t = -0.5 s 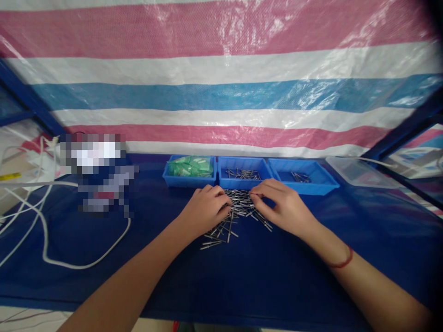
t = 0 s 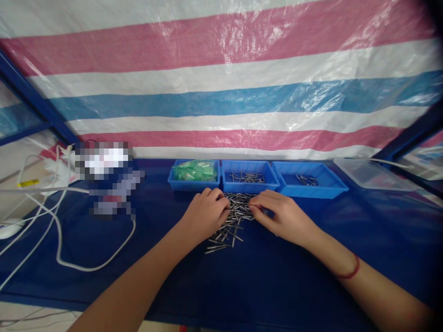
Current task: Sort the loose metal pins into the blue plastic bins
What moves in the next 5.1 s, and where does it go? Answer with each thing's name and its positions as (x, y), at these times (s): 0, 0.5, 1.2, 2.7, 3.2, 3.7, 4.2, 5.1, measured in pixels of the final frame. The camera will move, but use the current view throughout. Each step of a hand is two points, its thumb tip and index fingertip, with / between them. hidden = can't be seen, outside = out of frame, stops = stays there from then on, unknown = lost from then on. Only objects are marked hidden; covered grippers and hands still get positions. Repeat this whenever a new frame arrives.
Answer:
left hand: (230, 210)/(228, 210) (239, 204)/(237, 206) (249, 211)/(245, 220) (248, 228)/(245, 224) (243, 225)/(240, 225) (248, 207)/(248, 208) (246, 205)/(247, 205) (252, 242)/(249, 234)
right hand: (254, 209)/(249, 212) (249, 207)/(246, 203) (251, 208)/(250, 210) (264, 192)/(262, 184) (258, 199)/(255, 193) (245, 217)/(237, 216) (247, 211)/(241, 210) (304, 169)/(307, 163)

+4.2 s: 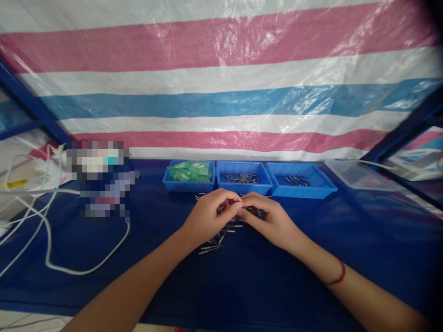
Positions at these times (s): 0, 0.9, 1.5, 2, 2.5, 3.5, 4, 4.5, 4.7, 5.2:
metal pin: hidden hidden hidden (242, 205) (246, 207) (285, 178) hidden hidden hidden hidden
metal pin: hidden hidden hidden hidden hidden hidden (240, 209) (243, 206) (242, 205) (241, 199)
left hand: (239, 206)/(240, 205) (246, 242)/(242, 234) (241, 229)/(240, 228) (240, 206)/(241, 206) (247, 214)/(248, 216) (238, 224)/(236, 223) (240, 212)/(240, 214) (244, 210)/(244, 208) (243, 208)/(243, 210) (239, 206)/(241, 204)
right hand: (240, 211)/(235, 211) (295, 170)/(298, 164) (259, 194)/(255, 191) (242, 217)/(237, 219) (249, 208)/(249, 209) (291, 177)/(289, 176) (249, 209)/(244, 207) (238, 217)/(237, 224) (239, 215)/(236, 219) (245, 205)/(244, 203)

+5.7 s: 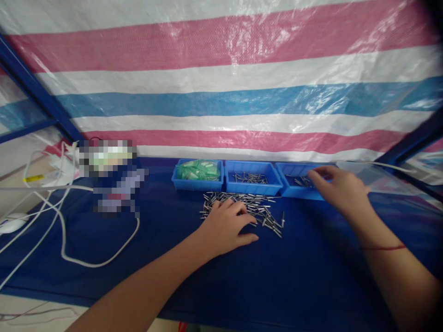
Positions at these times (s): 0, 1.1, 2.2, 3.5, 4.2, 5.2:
left hand: (259, 238)/(256, 222) (252, 226)/(249, 225) (251, 203)/(249, 202) (248, 201)/(250, 200) (249, 217)/(246, 216) (255, 209)/(257, 211)
right hand: (311, 171)/(312, 175) (259, 208)/(257, 212) (254, 209)/(252, 216) (258, 202)/(256, 203) (284, 181)/(285, 169) (260, 205)/(258, 204)

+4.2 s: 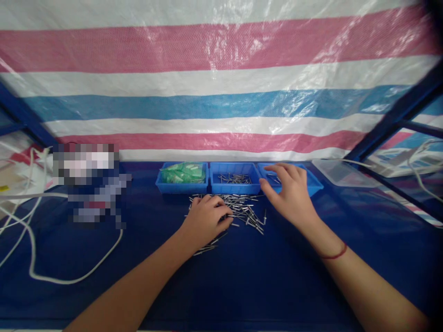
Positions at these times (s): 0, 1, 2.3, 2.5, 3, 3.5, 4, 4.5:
metal pin: hidden hidden hidden hidden hidden (236, 209) (235, 200) (233, 204)
left hand: (232, 218)/(230, 217) (236, 210)/(238, 212) (236, 226)/(233, 220) (236, 227)/(231, 225) (238, 226)/(234, 226) (236, 214)/(235, 214) (235, 207)/(233, 203) (232, 203)/(231, 202)
right hand: (263, 181)/(264, 170) (239, 205)/(239, 205) (282, 173)/(283, 171) (269, 179)/(270, 174) (246, 198)/(244, 200) (239, 211)/(233, 209) (237, 205)/(236, 205) (235, 208)/(230, 213)

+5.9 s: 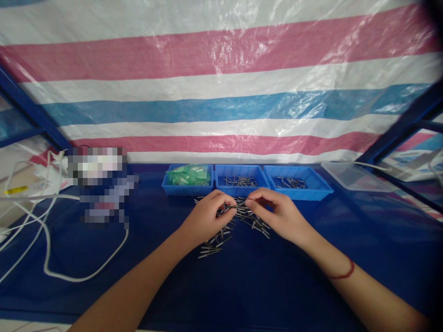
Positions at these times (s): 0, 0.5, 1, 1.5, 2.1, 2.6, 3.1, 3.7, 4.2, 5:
pile of metal pins: (234, 219) (234, 219) (234, 219) (234, 219) (234, 219) (234, 219) (234, 219) (226, 224) (230, 216) (229, 220)
left hand: (235, 213)/(237, 210) (238, 237)/(236, 226) (238, 217)/(235, 219) (238, 209)/(242, 212) (236, 206)/(238, 206) (233, 203)/(234, 203) (231, 222)/(229, 197) (234, 253)/(233, 218) (234, 222)/(237, 204) (220, 207)/(226, 207)
right hand: (249, 202)/(248, 205) (287, 179)/(289, 177) (247, 209)/(242, 207) (236, 218)/(234, 226) (239, 215)/(237, 217) (241, 211)/(244, 212) (288, 172)/(291, 166) (244, 240)/(242, 210) (237, 230)/(224, 214) (247, 260)/(237, 264)

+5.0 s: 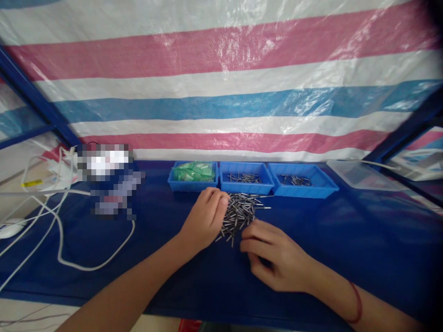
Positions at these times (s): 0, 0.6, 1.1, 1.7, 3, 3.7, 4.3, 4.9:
metal pin: hidden hidden hidden (227, 206) (287, 165) hidden hidden hidden
left hand: (225, 200)/(231, 200) (198, 206)/(199, 205) (198, 202)/(203, 191) (212, 199)/(213, 202) (215, 198)/(218, 196) (212, 199)/(214, 197) (208, 199)/(209, 200) (231, 210)/(233, 207)
right hand: (252, 251)/(242, 254) (261, 262)/(249, 262) (242, 236)/(239, 236) (229, 209)/(227, 201) (292, 169)/(294, 167) (281, 174)/(280, 173) (275, 178)/(273, 177) (242, 208)/(240, 207)

